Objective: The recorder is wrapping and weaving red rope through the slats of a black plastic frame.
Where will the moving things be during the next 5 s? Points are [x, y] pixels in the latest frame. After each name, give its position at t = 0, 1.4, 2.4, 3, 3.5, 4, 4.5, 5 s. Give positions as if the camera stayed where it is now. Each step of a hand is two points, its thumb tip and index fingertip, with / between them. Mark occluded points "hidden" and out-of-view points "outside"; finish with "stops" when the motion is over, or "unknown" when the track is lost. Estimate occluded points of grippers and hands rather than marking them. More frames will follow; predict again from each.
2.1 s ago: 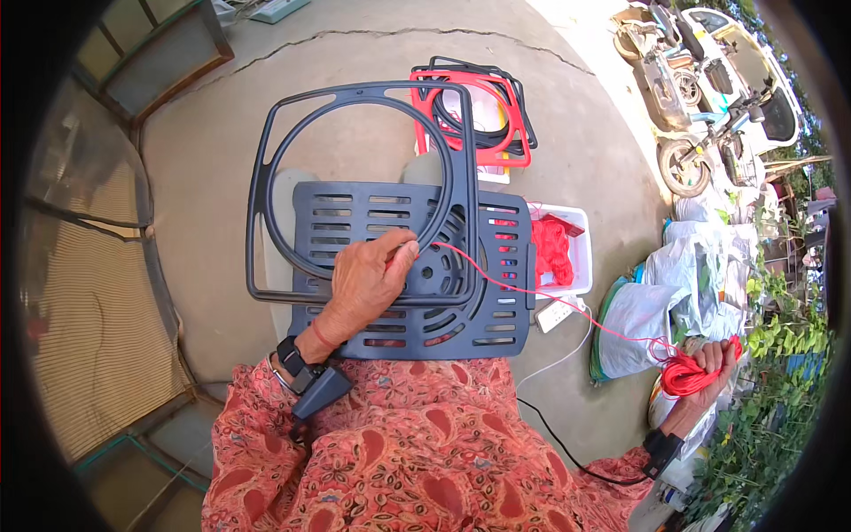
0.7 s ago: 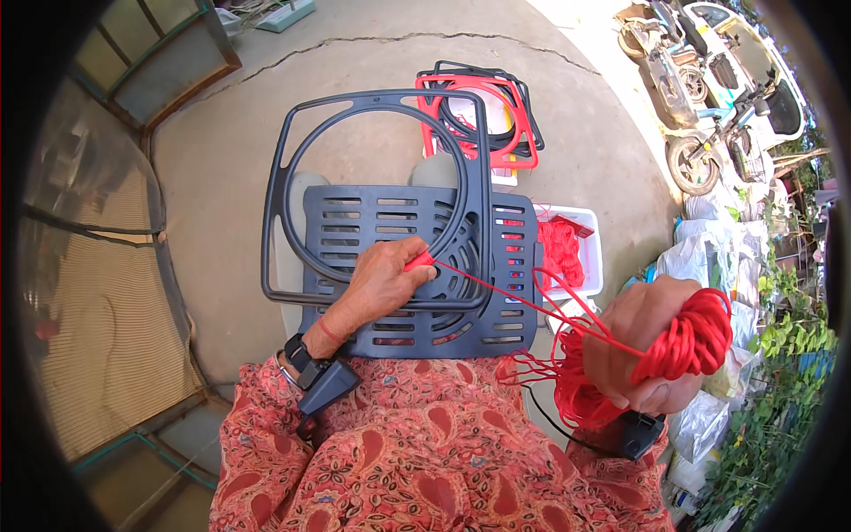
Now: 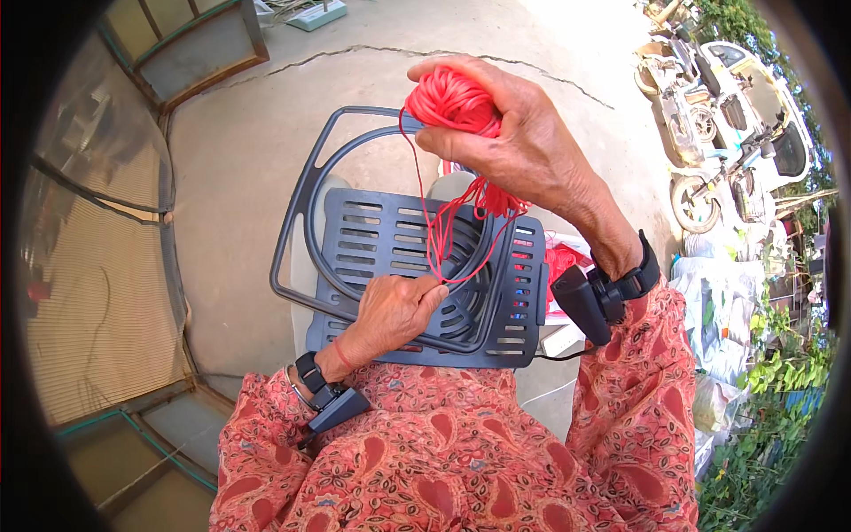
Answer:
black plastic frame with round opening: [396, 223] [414, 224] [398, 218] [388, 195] [390, 202] [386, 202] [375, 204] [387, 202]
bundle of red rope: [463, 126] [448, 256] [455, 277] [617, 387] [506, 344] [577, 381] [549, 376] [587, 376]
left hand: [445, 290]/[427, 299] [448, 315]/[432, 311] [436, 271]/[422, 278] [425, 237]/[415, 248] [425, 242]/[415, 256] [424, 237]/[416, 254] [414, 236]/[409, 254] [429, 244]/[426, 248]
right hand: [423, 140]/[424, 80] [452, 272]/[433, 268] [471, 279]/[451, 250] [613, 363]/[616, 365] [489, 343]/[486, 320] [583, 364]/[573, 347] [542, 376]/[546, 378] [591, 353]/[587, 345]

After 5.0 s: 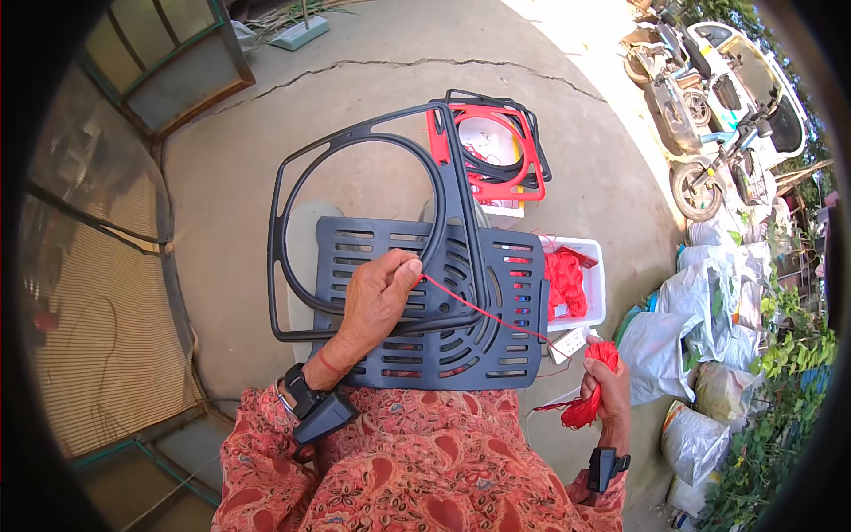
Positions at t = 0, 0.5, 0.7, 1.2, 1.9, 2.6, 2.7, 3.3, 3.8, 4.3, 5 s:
black plastic frame with round opening: [372, 226] [374, 233] [381, 240] [386, 246] [381, 256] [374, 236] [369, 240] [382, 245] [391, 238] [393, 240] [392, 245]
bundle of red rope: [592, 383] [519, 352] [536, 354] [545, 355] [663, 301] [452, 79] [398, 180] [376, 246] [428, 258] [441, 294] [448, 280]
left hand: [418, 266]/[417, 269] [429, 285]/[429, 293] [445, 311]/[437, 308] [451, 318]/[435, 319] [442, 329]/[423, 336] [436, 349]/[415, 351] [433, 350]/[413, 352] [438, 353]/[419, 352] [438, 354]/[421, 351] [439, 339]/[424, 332] [443, 313]/[425, 313]
right hand: [594, 359]/[590, 351] [493, 350]/[499, 354] [508, 354]/[517, 356] [504, 357]/[524, 348] [624, 316]/[647, 292] [405, 122]/[429, 77] [390, 194]/[399, 164] [405, 249]/[380, 231] [429, 287]/[420, 285] [436, 316]/[411, 318] [457, 338]/[450, 335]

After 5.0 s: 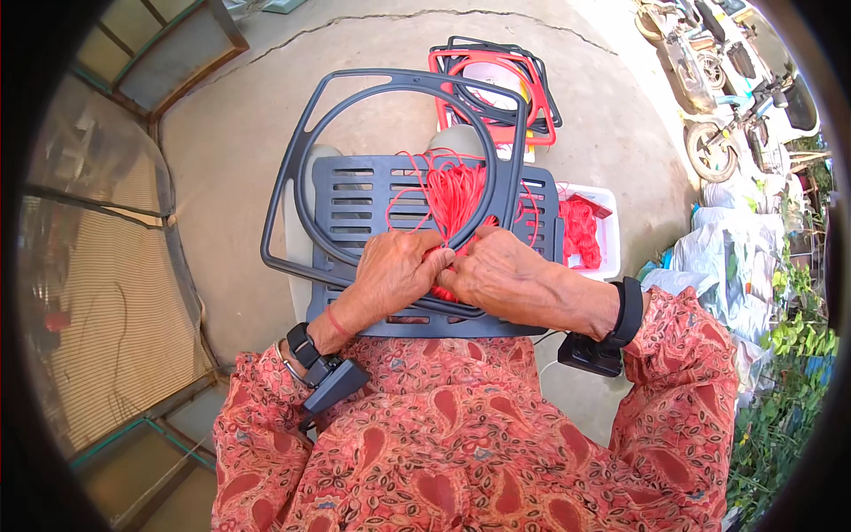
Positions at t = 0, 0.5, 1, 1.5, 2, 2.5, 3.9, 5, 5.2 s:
black plastic frame with round opening: [395, 184] [386, 183] [377, 169] [383, 171] [385, 174] [385, 182] [403, 176] [395, 184] [380, 187]
bundle of red rope: [456, 219] [473, 238] [638, 333] [558, 288] [518, 329] [653, 357] [417, 196] [443, 269] [500, 247]
left hand: [451, 254]/[431, 255] [445, 244]/[430, 248] [432, 216]/[416, 229] [438, 228]/[421, 237] [455, 252]/[444, 231] [458, 257]/[440, 250] [459, 300]/[433, 299] [438, 250]/[424, 255] [432, 243]/[417, 251]
right hand: [467, 282]/[459, 279] [487, 243]/[474, 197] [671, 298]/[649, 305] [545, 282]/[547, 245] [492, 347]/[503, 325] [621, 387]/[635, 361] [419, 216]/[395, 215] [463, 295]/[452, 281] [551, 233]/[514, 225]

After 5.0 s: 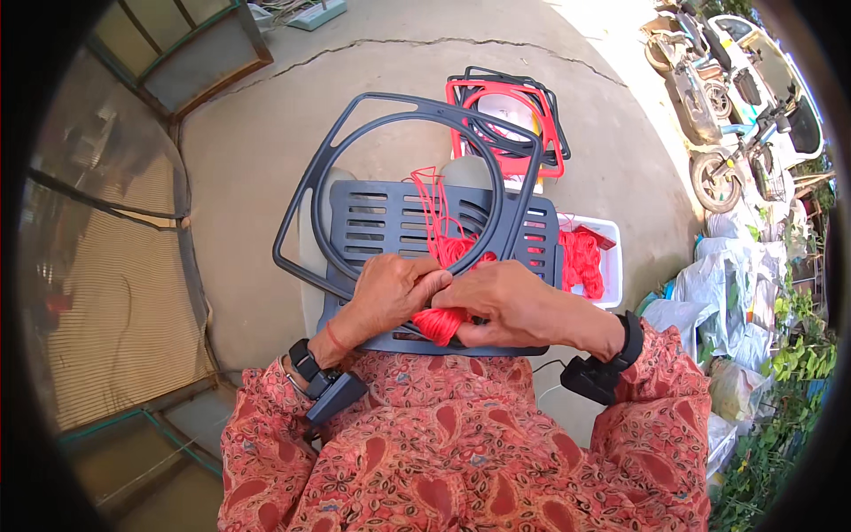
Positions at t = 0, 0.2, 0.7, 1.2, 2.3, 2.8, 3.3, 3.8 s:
bundle of red rope: [449, 293] [502, 273] [620, 356] [624, 355] [553, 349] [661, 193] [425, 171] [463, 210]
left hand: [444, 274]/[431, 279] [439, 268]/[425, 275] [466, 276]/[453, 274] [449, 257]/[440, 259] [448, 282]/[445, 274] [462, 281]/[443, 278] [446, 302]/[427, 311] [440, 305]/[426, 310]
right hand: [467, 317]/[457, 304] [548, 261]/[516, 254] [659, 322]/[641, 324] [657, 323]/[643, 312] [533, 367]/[538, 356] [661, 161]/[669, 174] [429, 197]/[426, 149] [454, 246]/[428, 238]

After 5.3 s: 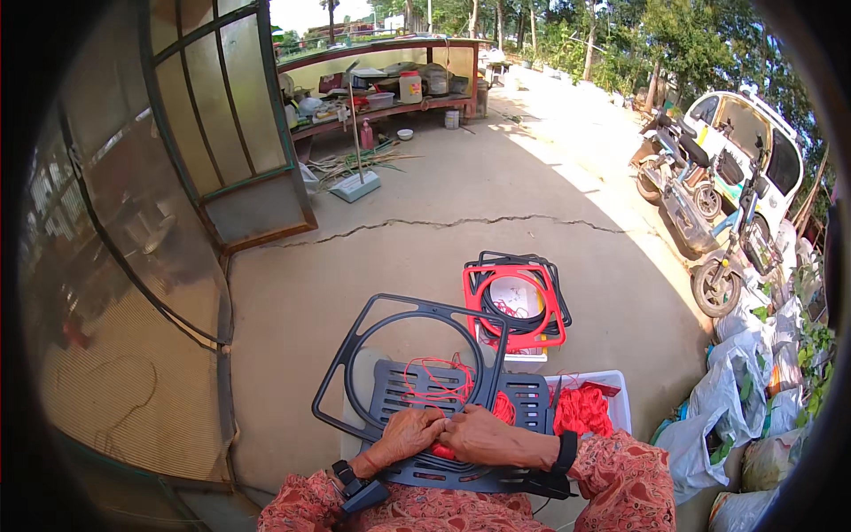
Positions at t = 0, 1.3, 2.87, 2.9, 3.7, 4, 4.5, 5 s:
black plastic frame with round opening: [411, 372] [433, 377] [441, 366] [444, 366] [443, 395] [437, 398] [434, 407] [428, 410]
bundle of red rope: [472, 428] [536, 463] [542, 406] [545, 400] [539, 402] [533, 402] [528, 410] [525, 412]
left hand: [447, 422]/[437, 425] [473, 428]/[469, 423] [495, 421]/[494, 415] [498, 417]/[497, 412] [502, 412]/[504, 429] [498, 421]/[498, 436] [493, 435]/[490, 449] [480, 418]/[490, 445]
right hand: [459, 444]/[457, 440] [526, 455]/[523, 440] [522, 398]/[524, 393] [524, 393]/[526, 387] [519, 396]/[523, 396] [515, 398]/[520, 397] [510, 407]/[514, 407] [504, 407]/[508, 407]

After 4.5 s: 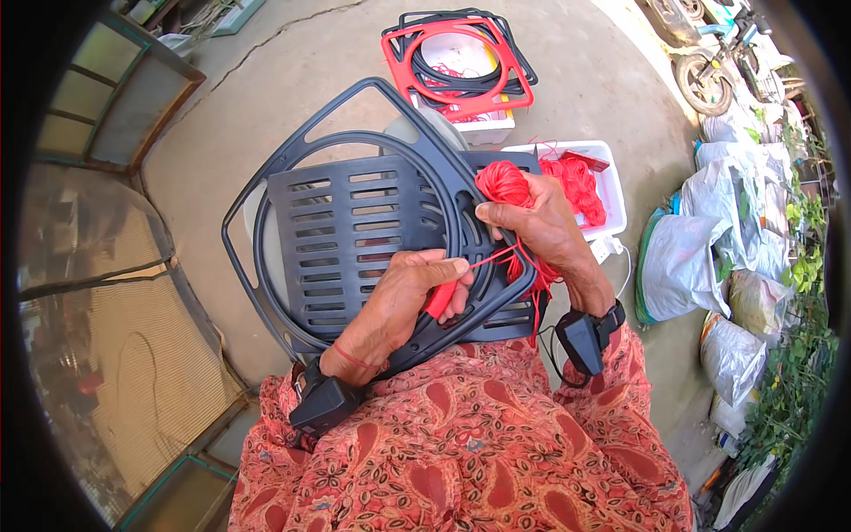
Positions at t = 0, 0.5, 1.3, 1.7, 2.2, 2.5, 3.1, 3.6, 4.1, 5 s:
black plastic frame with round opening: [367, 235] [359, 244] [350, 241] [348, 243] [352, 241] [351, 228] [350, 227] [354, 221] [354, 222] [354, 228]
bundle of red rope: [512, 213] [507, 214] [499, 268] [533, 245] [528, 274] [517, 262] [513, 254] [518, 261] [514, 256] [503, 274]
left hand: [466, 260]/[466, 281] [440, 237]/[465, 275] [439, 247]/[464, 269] [433, 253]/[460, 268] [443, 300]/[449, 295] [441, 266]/[454, 269] [439, 264]/[450, 279] [442, 264]/[452, 275] [433, 230]/[458, 253] [441, 241]/[456, 265]
right hand: [483, 211]/[489, 209] [474, 212]/[479, 209] [488, 274]/[491, 249] [506, 231]/[508, 220] [517, 227]/[509, 222] [516, 200]/[511, 196] [505, 199]/[502, 201] [505, 205]/[506, 203] [514, 190]/[514, 191] [513, 205]/[515, 212]

